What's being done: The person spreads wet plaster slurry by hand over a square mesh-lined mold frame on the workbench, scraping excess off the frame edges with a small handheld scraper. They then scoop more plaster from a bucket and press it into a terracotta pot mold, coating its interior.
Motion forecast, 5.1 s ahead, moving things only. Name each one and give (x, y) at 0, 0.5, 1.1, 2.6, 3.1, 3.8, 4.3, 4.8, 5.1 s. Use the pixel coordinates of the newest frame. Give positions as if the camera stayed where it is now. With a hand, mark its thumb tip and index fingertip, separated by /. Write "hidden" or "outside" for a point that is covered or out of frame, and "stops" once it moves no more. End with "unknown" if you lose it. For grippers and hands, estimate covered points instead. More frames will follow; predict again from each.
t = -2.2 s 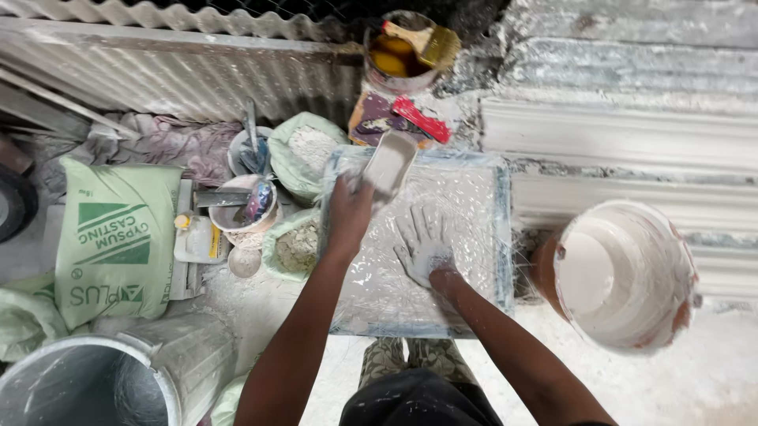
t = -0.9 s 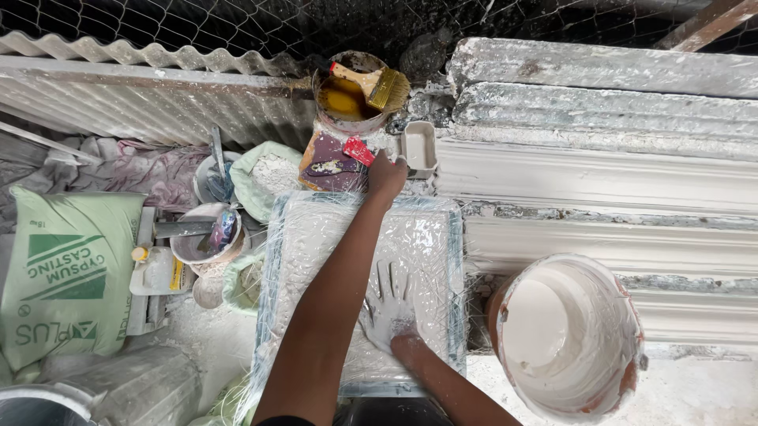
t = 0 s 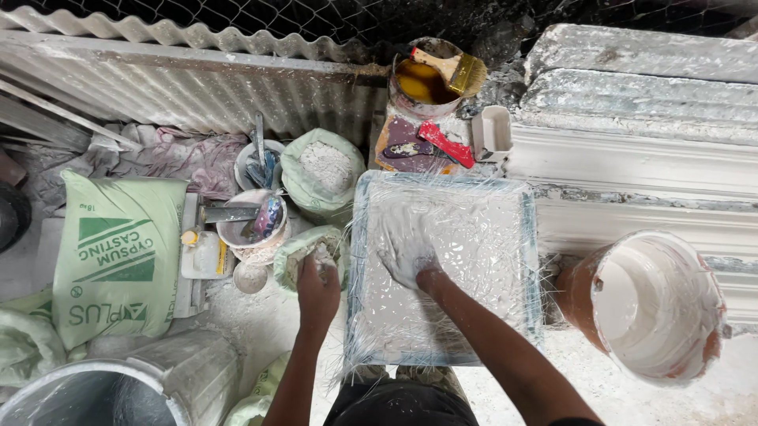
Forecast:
left hand: (329, 264)/(317, 247) (341, 272)/(331, 256) (353, 272)/(337, 257) (355, 272)/(335, 258) (358, 274)/(335, 257) (386, 279)/(362, 248) (389, 279)/(364, 246) (355, 293)/(321, 271) (356, 330)/(315, 317)
right hand: (381, 252)/(386, 216) (367, 229)/(378, 195) (409, 229)/(428, 197) (415, 226)/(433, 193) (447, 231)/(467, 202) (463, 269)/(488, 242) (463, 287)/(477, 257) (446, 299)/(437, 265) (426, 311)/(406, 285)

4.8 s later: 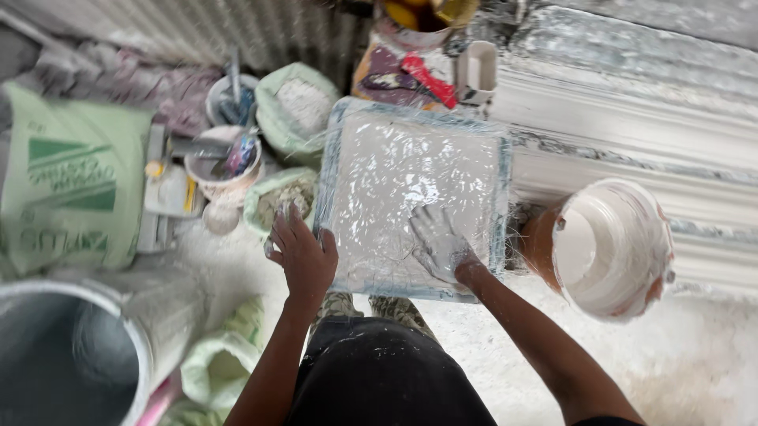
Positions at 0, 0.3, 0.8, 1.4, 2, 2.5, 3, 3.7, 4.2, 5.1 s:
left hand: (326, 232)/(292, 206) (323, 267)/(282, 249) (337, 303)/(312, 289) (350, 296)/(341, 293) (338, 306)/(327, 297) (338, 301)/(324, 289) (330, 271)/(319, 255) (339, 222)/(333, 204) (338, 219)/(334, 200) (389, 103)/(386, 75)
right hand: (419, 250)/(412, 216) (397, 260)/(380, 234) (401, 263)/(371, 238) (354, 258)/(328, 243) (345, 268)/(317, 246) (332, 221)/(337, 182) (331, 204)/(333, 170) (385, 173)/(412, 146) (374, 158)/(396, 126) (420, 222)/(440, 195)

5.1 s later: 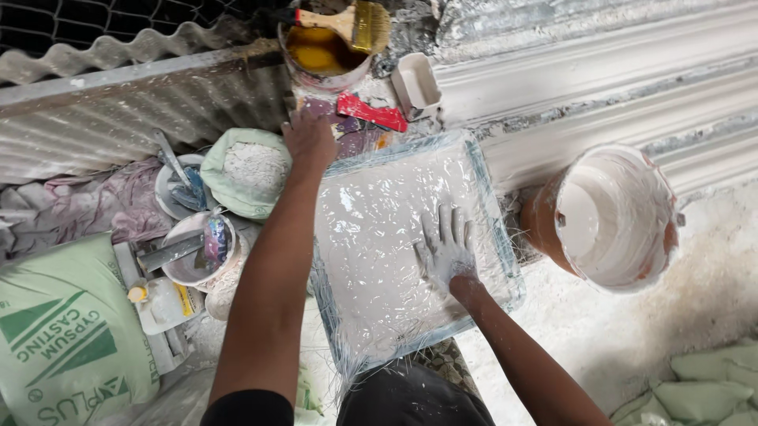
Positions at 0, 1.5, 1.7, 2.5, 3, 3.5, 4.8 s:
purple-handled scraper: (332, 123) (304, 169) (328, 220) (336, 246) (356, 268) (338, 268) (355, 320)
left hand: (336, 141)/(321, 114) (306, 179)/(300, 152) (314, 221)/(311, 227) (325, 243)/(336, 228) (342, 267)/(355, 250) (322, 266)/(331, 245) (337, 306)/(350, 290)
right hand: (417, 244)/(425, 209) (321, 223)/(322, 199) (331, 219)/(330, 211) (334, 208)/(339, 200) (321, 205)/(316, 197) (314, 191)/(313, 177) (356, 264)/(336, 244)

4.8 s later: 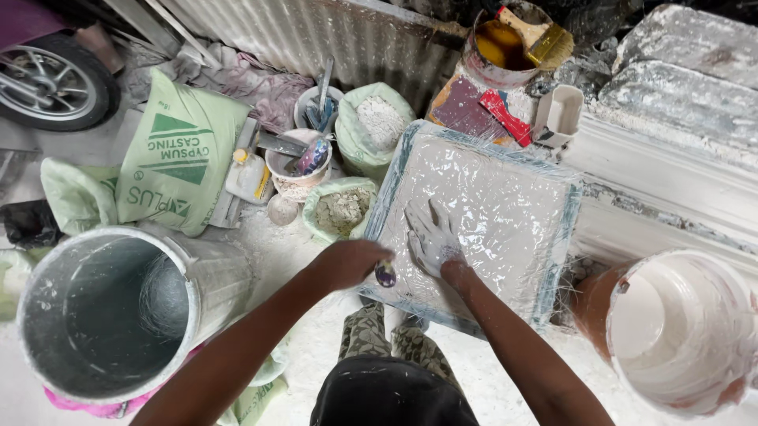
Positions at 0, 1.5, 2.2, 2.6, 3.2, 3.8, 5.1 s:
purple-handled scraper: (385, 272) (364, 291) (398, 275) (366, 256) (428, 315) (423, 299) (463, 268)
left hand: (380, 250)/(398, 246) (362, 285)/(375, 270) (408, 292)/(401, 293) (375, 275)/(365, 278) (443, 331)/(432, 328) (435, 301)/(440, 302) (478, 285)/(476, 271)
right hand: (414, 235)/(410, 208) (408, 252)/(396, 227) (462, 297)/(472, 258) (429, 295)/(416, 262) (403, 277)/(402, 250) (471, 272)/(471, 271) (475, 338)/(496, 307)

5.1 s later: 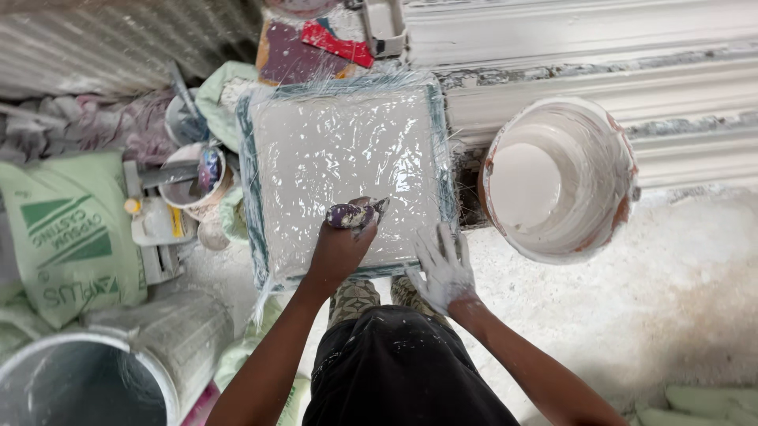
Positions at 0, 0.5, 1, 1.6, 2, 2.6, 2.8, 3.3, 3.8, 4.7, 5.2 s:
purple-handled scraper: (354, 214) (446, 251) (452, 218) (451, 209) (450, 207) (433, 101) (456, 167) (442, 82) (242, 87) (215, 96) (232, 164)
left hand: (373, 223)/(370, 210) (441, 268)/(428, 271) (459, 242)/(451, 236) (456, 226)/(453, 224) (457, 219)/(444, 227) (443, 124)/(441, 129) (457, 184)/(449, 176) (453, 108)/(444, 105) (264, 92)/(261, 94) (227, 108)/(205, 87) (246, 160)/(227, 141)
right hand: (407, 268)/(415, 231) (477, 298)/(472, 279) (421, 286)/(430, 261) (427, 278)/(435, 252) (434, 274)/(434, 253) (444, 261)/(437, 253) (447, 252)/(445, 235) (432, 221)/(455, 193) (392, 150)/(394, 124) (314, 146)/(309, 112) (284, 144)/(278, 114)

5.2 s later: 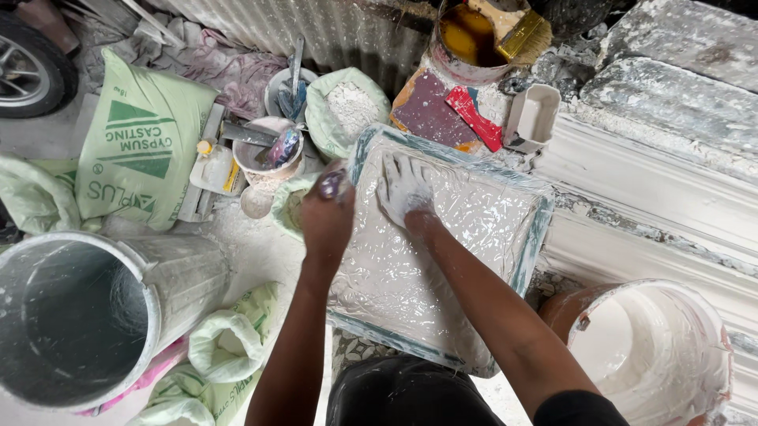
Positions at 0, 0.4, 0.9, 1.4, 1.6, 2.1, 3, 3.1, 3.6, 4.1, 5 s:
purple-handled scraper: (334, 186) (470, 152) (505, 155) (553, 189) (533, 165) (377, 199) (358, 225) (358, 224) (348, 224) (316, 232) (327, 237)
left hand: (348, 188)/(340, 163) (458, 160)/(457, 139) (482, 163)/(486, 155) (532, 188)/(538, 168) (547, 186)/(532, 187) (401, 205)/(404, 188) (378, 239)/(384, 215) (378, 240)/(384, 217) (369, 238)/(372, 214) (342, 240)/(344, 215) (350, 246)/(351, 221)
right hand: (381, 181)/(389, 152) (449, 210)/(461, 183) (506, 220)/(520, 206) (534, 230)/(550, 214) (534, 214)/(560, 196) (540, 203)/(549, 189) (496, 220)/(527, 209) (497, 218)/(531, 203) (493, 206)/(537, 193) (372, 182)/(399, 149) (407, 193)/(441, 169)

